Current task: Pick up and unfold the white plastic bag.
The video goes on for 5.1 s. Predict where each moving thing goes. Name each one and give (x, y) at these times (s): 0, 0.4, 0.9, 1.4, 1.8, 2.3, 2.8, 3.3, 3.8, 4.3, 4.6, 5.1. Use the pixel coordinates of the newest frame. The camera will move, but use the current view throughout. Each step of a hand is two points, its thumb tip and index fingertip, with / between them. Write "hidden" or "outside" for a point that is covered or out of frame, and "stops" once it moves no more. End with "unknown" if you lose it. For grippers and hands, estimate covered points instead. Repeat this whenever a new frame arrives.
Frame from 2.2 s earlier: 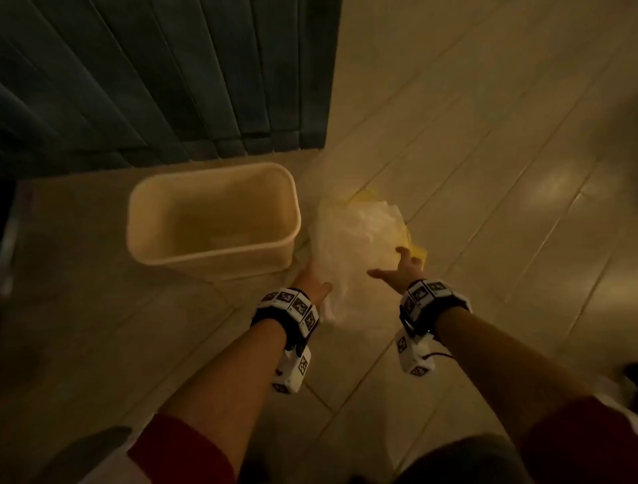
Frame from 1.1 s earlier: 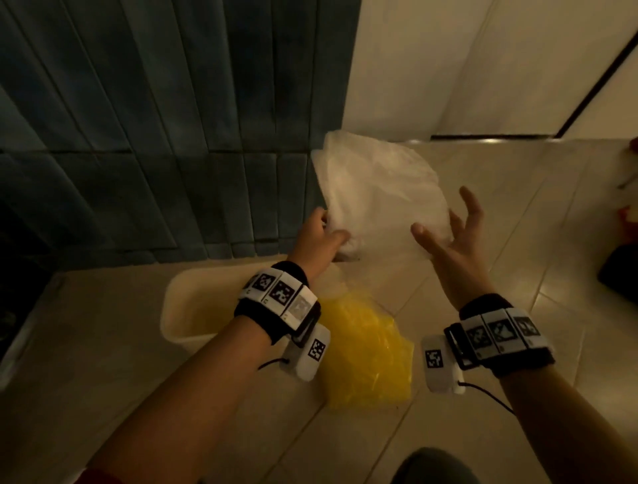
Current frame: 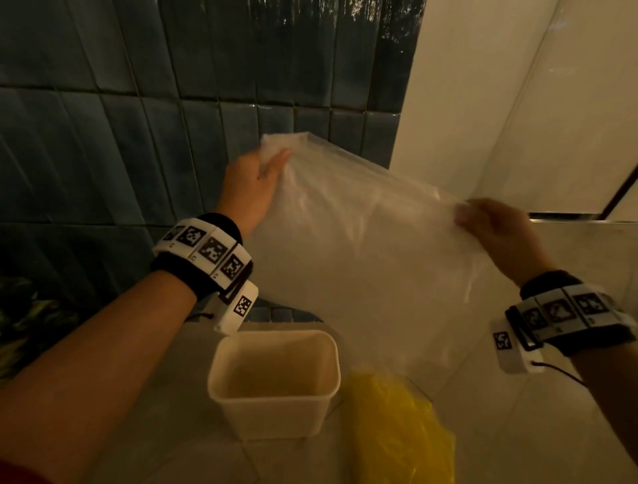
translucent white plastic bag: (364, 254) (391, 225) (362, 217) (356, 265) (355, 295) (385, 232) (385, 252) (336, 245) (315, 204) (300, 235) (307, 215) (294, 214)
left hand: (287, 147)/(287, 165) (299, 157)/(297, 157) (376, 210)/(372, 192) (318, 240)/(322, 216) (218, 189)/(228, 171) (393, 255)/(383, 177) (264, 194)/(269, 198) (170, 115)/(182, 109) (155, 71)/(172, 57) (274, 110)/(287, 105) (299, 169)/(284, 77) (150, 128)/(155, 135)
right hand: (458, 215)/(452, 209) (344, 281)/(349, 239) (359, 232)/(344, 230) (419, 212)/(403, 212) (465, 186)/(475, 216) (464, 68)/(448, 96) (479, 102)/(470, 129) (415, 199)/(412, 168) (409, 172)/(410, 129) (315, 176)/(329, 129) (337, 84)/(324, 82) (404, 94)/(405, 93)

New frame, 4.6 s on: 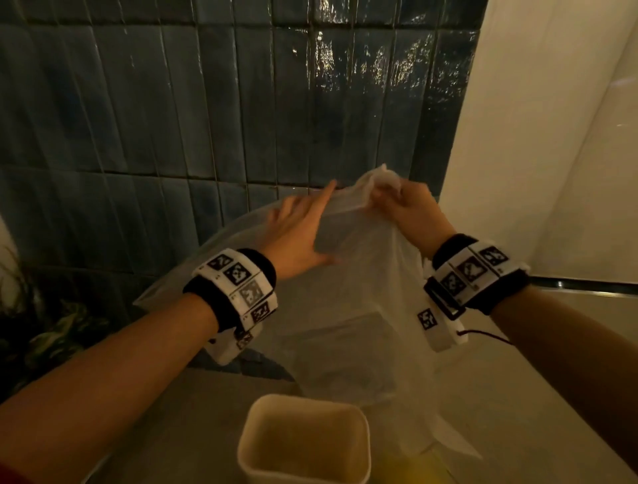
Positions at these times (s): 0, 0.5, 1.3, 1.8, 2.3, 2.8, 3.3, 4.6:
translucent white plastic bag: (344, 299) (333, 295) (297, 341) (326, 374) (321, 368) (348, 338) (312, 285) (407, 326)
left hand: (340, 257)/(331, 183) (223, 219)/(226, 222) (316, 303)/(302, 281) (260, 224)/(257, 237) (286, 265)/(309, 242) (242, 325)/(270, 269) (247, 246)/(204, 166) (316, 344)/(316, 251)
right hand: (376, 191)/(365, 188) (438, 195)/(440, 192) (359, 278)/(351, 274) outside (418, 327)/(397, 277) (424, 302)/(451, 235) (452, 265)/(458, 204) (308, 366)/(294, 342)

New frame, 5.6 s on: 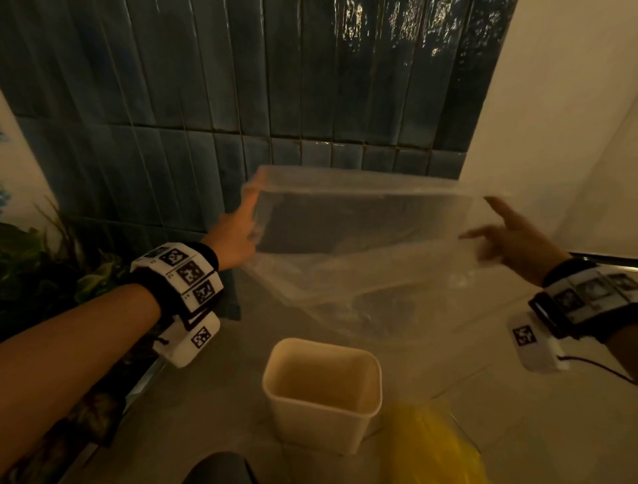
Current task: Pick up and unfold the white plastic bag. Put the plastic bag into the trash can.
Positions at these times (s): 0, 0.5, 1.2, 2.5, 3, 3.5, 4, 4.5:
translucent white plastic bag: (364, 254) (362, 234) (341, 202) hidden (339, 244) (359, 254) (372, 254) (352, 282)
left hand: (265, 245)/(264, 168) (257, 189)/(251, 187) (245, 106)/(265, 110) unknown
right hand: (482, 235)/(477, 197) (465, 178)/(468, 174) (372, 253)/(375, 253) unknown

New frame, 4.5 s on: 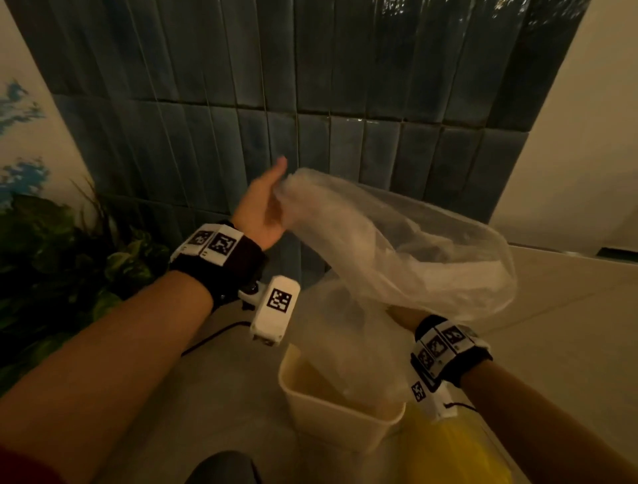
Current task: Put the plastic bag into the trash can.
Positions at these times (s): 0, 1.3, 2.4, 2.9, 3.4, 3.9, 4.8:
translucent white plastic bag: (379, 279) (383, 294) hidden (350, 336) (343, 331) (352, 336) (346, 384)
left hand: (286, 162)/(296, 175) (354, 338)/(361, 326) unknown
right hand: (375, 296)/(384, 287) (361, 363)/(353, 344) unknown

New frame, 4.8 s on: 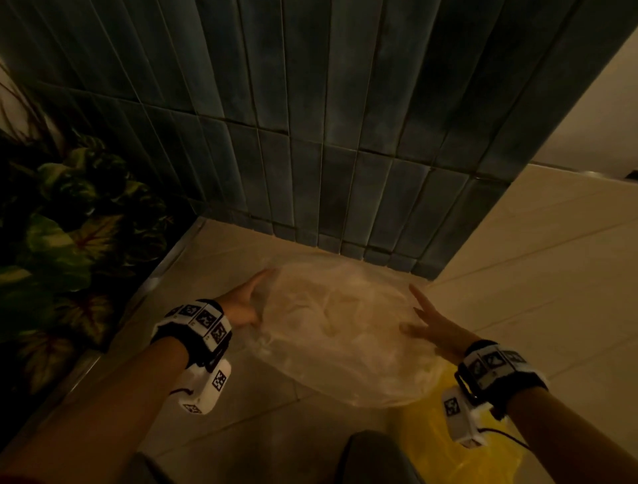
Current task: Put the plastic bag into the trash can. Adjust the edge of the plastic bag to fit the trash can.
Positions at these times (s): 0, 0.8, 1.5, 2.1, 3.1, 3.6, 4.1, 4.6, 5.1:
translucent white plastic bag: (341, 327) (343, 328) (343, 330) (345, 333) (344, 336) (348, 338) (347, 334) (345, 338) (343, 346)
left hand: (261, 328)/(275, 269) (249, 305)/(252, 297) (296, 328)/(301, 281) (297, 335)/(284, 280) (301, 340)/(288, 281) (321, 331)/(333, 304) (306, 338)/(306, 327) (294, 352)/(295, 341) (315, 312)/(321, 299)
right hand: (390, 316)/(406, 285) (413, 296)/(405, 317) (382, 331)/(376, 301) (377, 345)/(373, 342) (340, 352)/(331, 340) (354, 349)/(350, 329) (348, 344)/(349, 322) (381, 371)/(376, 338) (346, 321)/(330, 310)

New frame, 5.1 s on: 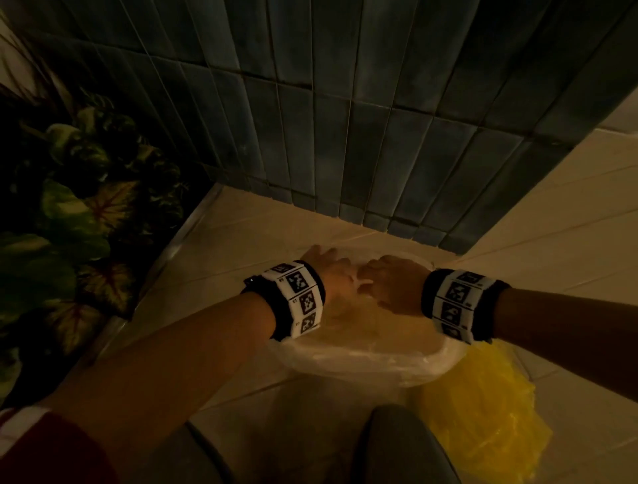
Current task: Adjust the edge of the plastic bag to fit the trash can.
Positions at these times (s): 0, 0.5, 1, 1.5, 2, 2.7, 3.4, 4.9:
translucent white plastic bag: (369, 324) (365, 307) (362, 296) (363, 296) (359, 296) stops
left hand: (340, 289)/(346, 274) (299, 304)/(305, 283) (271, 273)/(256, 269) (273, 301)/(283, 305) (265, 298)/(269, 271) (268, 300)/(264, 297) (256, 296)/(268, 300) (264, 284)/(253, 280)
right hand: (373, 299)/(355, 286) (411, 316)/(396, 288) (456, 276)/(458, 258) (433, 290)/(426, 304) (432, 303)/(438, 293) (435, 325)/(440, 316) (428, 324)/(421, 311) (460, 313)/(461, 315)

